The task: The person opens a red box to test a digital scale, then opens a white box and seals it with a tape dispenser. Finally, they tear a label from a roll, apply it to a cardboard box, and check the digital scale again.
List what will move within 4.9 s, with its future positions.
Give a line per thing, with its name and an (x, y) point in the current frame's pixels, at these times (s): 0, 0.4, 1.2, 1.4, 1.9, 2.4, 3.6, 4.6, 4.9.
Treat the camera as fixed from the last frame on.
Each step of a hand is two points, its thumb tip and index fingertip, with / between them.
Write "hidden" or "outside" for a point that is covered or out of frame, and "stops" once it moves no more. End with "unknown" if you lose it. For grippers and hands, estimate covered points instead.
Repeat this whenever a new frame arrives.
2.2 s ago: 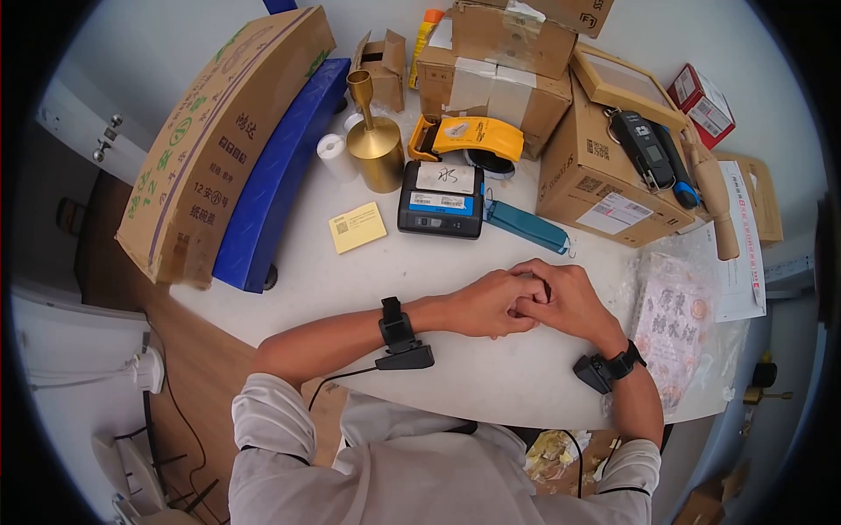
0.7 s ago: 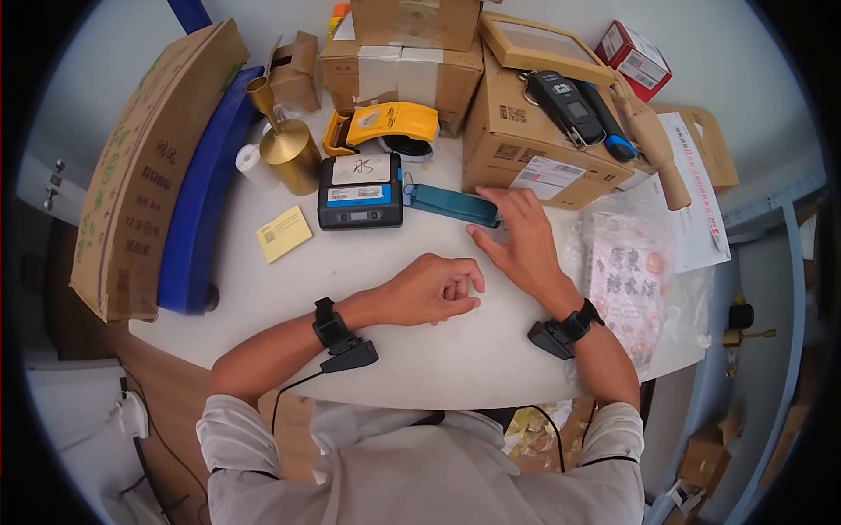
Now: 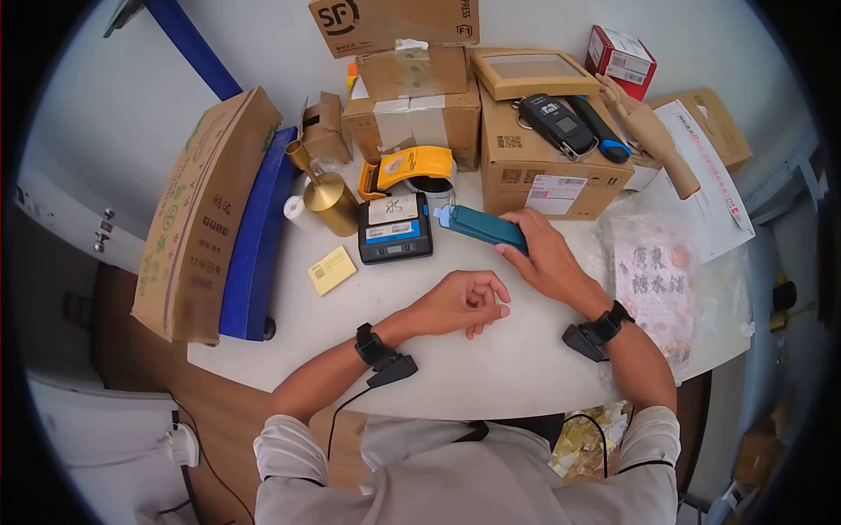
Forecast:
teal spring scale: (485, 227) (478, 248) (482, 273) (483, 274) (482, 274) (485, 275) (483, 275) (497, 244) (499, 243)
left hand: (503, 315)/(500, 307) (437, 264)/(447, 259) (434, 275)/(452, 267) (429, 274)/(454, 276) (422, 261)/(447, 286) (423, 257)/(453, 282) (462, 317)/(462, 263) (447, 286)/(446, 267) (457, 294)/(453, 308)
right hand: (500, 251)/(505, 221) (497, 268)/(497, 233) (500, 288)/(491, 261) (500, 287)/(494, 264) (499, 290)/(496, 266) (499, 292)/(497, 268) (489, 292)/(494, 274) (502, 263)/(507, 234) (504, 258)/(505, 225)

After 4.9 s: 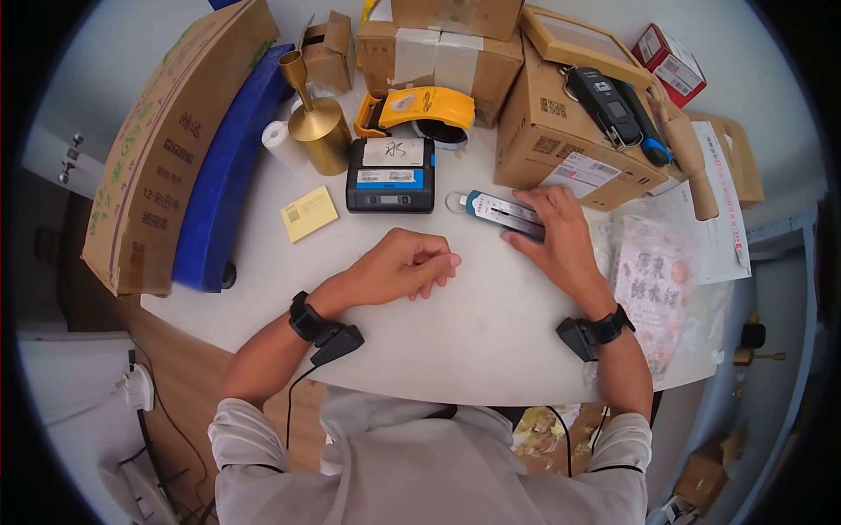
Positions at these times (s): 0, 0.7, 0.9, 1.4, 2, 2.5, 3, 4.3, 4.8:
teal spring scale: (507, 214) (520, 198) stops
right hand: (512, 232)/(522, 197) (502, 244)/(505, 227) (500, 248)/(510, 241) (496, 259)/(509, 256) stops

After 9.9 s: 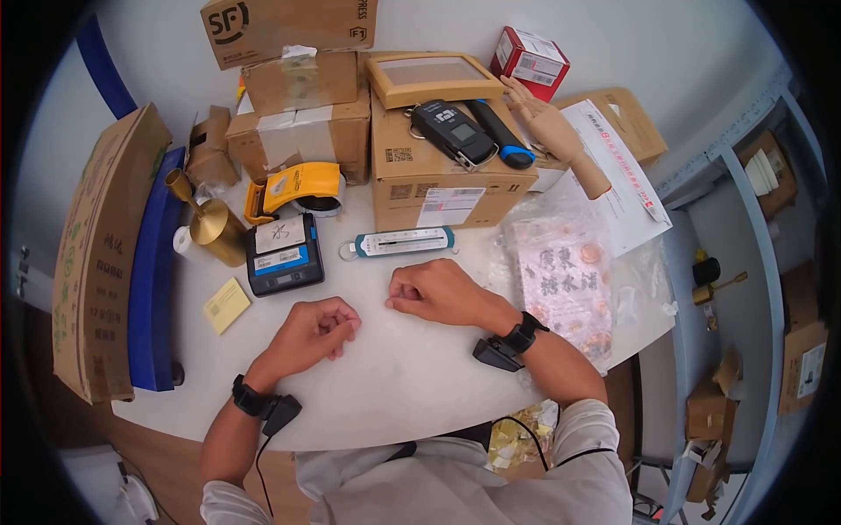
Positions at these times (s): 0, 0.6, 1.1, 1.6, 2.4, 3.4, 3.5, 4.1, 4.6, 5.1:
black and blue label printer: (284, 255) (284, 255) (284, 255) (284, 255) (284, 254) (340, 280) stops
left hand: (355, 325)/(354, 329) (354, 329)/(356, 329) (356, 328)/(357, 328) (356, 326)/(356, 327) (270, 266)/(240, 238) (318, 295)/(297, 245) (311, 284)/(293, 241) (314, 316)/(304, 248) (317, 321)/(304, 244) (320, 320)/(305, 247)
right hand: (394, 307)/(404, 299) (392, 306)/(403, 298) (392, 305)/(401, 298) (393, 305)/(401, 298) (393, 305)/(401, 298) (393, 306)/(384, 273) stops

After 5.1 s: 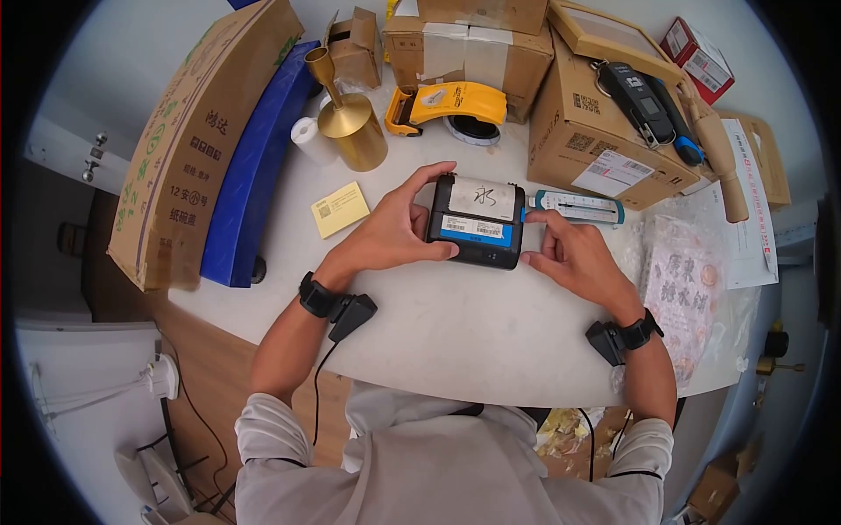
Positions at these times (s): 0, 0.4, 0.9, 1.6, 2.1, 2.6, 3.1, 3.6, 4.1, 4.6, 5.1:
black and blue label printer: (476, 220) (475, 220) (477, 222) (477, 222) (477, 222) (476, 222) (477, 222) (477, 222) (466, 185) (463, 173) (459, 174)
left hand: (451, 252)/(452, 170) (451, 252)/(452, 170) (449, 248)/(450, 169) (449, 242)/(450, 169) (449, 241)/(451, 169) (434, 224)/(451, 168) (439, 225)/(452, 165) (443, 263)/(455, 167) (443, 237)/(440, 144) (444, 223)/(425, 136) (443, 223)/(421, 135)

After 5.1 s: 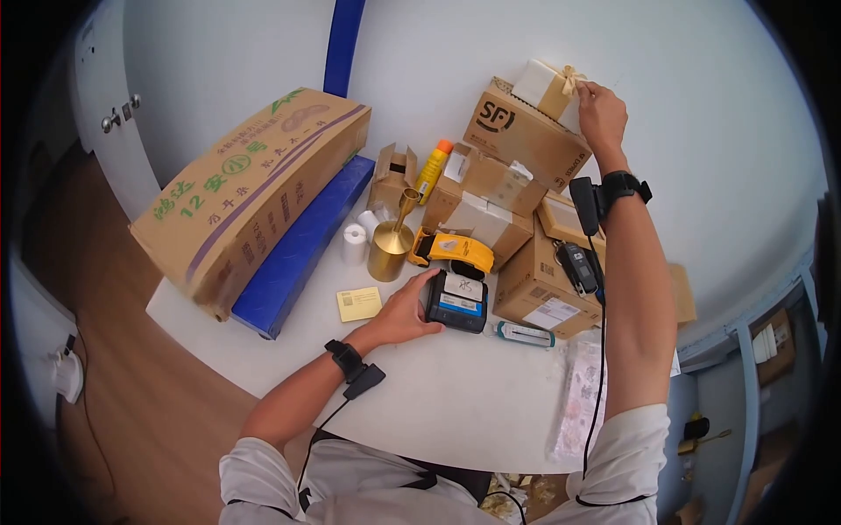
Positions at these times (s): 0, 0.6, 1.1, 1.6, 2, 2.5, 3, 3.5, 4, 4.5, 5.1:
white gift box with gold ribbon: (553, 94) (553, 94) (557, 94) (633, 232) (504, 359) (485, 359) (485, 359) (485, 359) (502, 362) (548, 137) (571, 163)
SF Express cardboard box: (526, 135) (526, 135) (526, 135) (526, 135) (526, 135) (526, 135) (528, 134) (635, 230) (598, 381) (537, 387) (485, 376)
left hand: (440, 331)/(437, 268) (441, 333)/(436, 270) (441, 328)/(437, 265) (440, 329)/(437, 267) (441, 330)/(437, 267) (443, 329)/(438, 267) (441, 332)/(437, 269) (446, 316)/(436, 266) (479, 390)/(507, 334) (538, 149)/(539, 107) (507, 294)/(523, 260)
right hand: (569, 88)/(578, 83) (572, 82)/(578, 82) (582, 81)/(589, 87) (669, 233)/(663, 227) (546, 357)/(550, 353) (559, 314)/(573, 300) (582, 131)/(566, 145) (687, 282)/(666, 268) (648, 407)/(635, 384) (590, 410)/(584, 385) (539, 402)/(545, 374)

